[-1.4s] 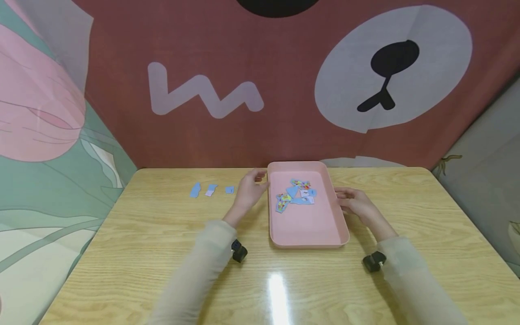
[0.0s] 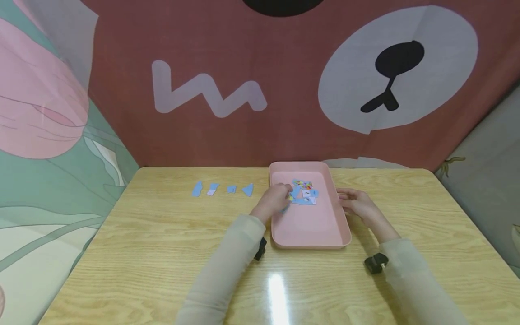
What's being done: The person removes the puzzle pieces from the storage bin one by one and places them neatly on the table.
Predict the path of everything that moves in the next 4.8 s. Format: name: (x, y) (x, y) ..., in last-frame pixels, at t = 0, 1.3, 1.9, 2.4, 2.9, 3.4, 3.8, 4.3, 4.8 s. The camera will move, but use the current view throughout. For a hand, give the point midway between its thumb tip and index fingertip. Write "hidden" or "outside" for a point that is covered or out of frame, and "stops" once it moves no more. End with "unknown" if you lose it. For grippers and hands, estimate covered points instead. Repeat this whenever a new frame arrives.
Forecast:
small yellow-green puzzle piece: (290, 198) (294, 207) (288, 200) (243, 184) (203, 177) (187, 185) (184, 187) stops
left hand: (293, 196) (297, 207) (289, 201) (243, 184) (201, 179) (185, 187) (183, 189) (182, 192) (185, 188)

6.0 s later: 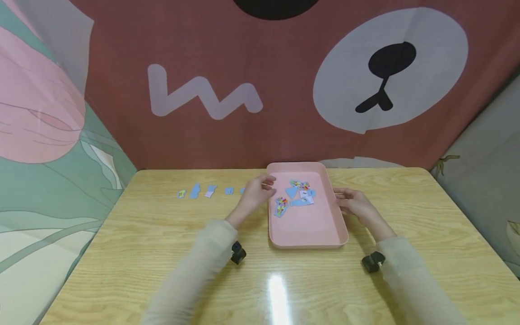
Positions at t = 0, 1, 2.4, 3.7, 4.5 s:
long blue and white puzzle piece: (301, 201) (301, 201) (304, 202) (297, 192) (262, 194)
left hand: (278, 186) (300, 199) (303, 203) (298, 192) (262, 187)

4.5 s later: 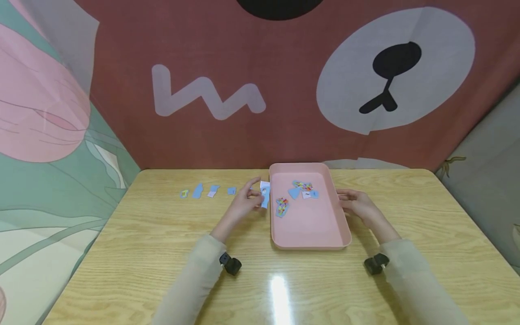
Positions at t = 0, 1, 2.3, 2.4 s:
long blue and white puzzle piece: (265, 194) (247, 209) (247, 212) (247, 213)
left hand: (265, 187) (247, 201) (247, 205) unknown

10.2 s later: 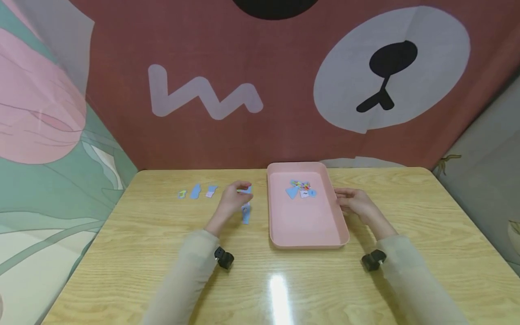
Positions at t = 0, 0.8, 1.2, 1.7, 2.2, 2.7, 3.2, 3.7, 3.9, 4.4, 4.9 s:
blue triangular puzzle piece: (292, 192) (292, 192) (292, 192) (292, 198) (295, 201) (295, 201) (298, 203) (297, 200) (293, 197) (265, 196) (235, 201)
left hand: (253, 191) (293, 191) (295, 196) (294, 198) (298, 201) (299, 202) (300, 202) (299, 199) (292, 196) (265, 194) (234, 198)

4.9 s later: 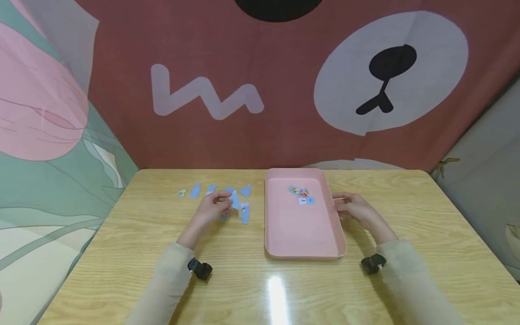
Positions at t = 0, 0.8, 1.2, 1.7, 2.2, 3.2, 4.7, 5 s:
blue triangular puzzle piece: (235, 200) (208, 207) (208, 209) stops
left hand: (233, 198) (208, 205) (207, 207) (205, 208) (206, 203) (285, 190) (305, 197) (305, 198)

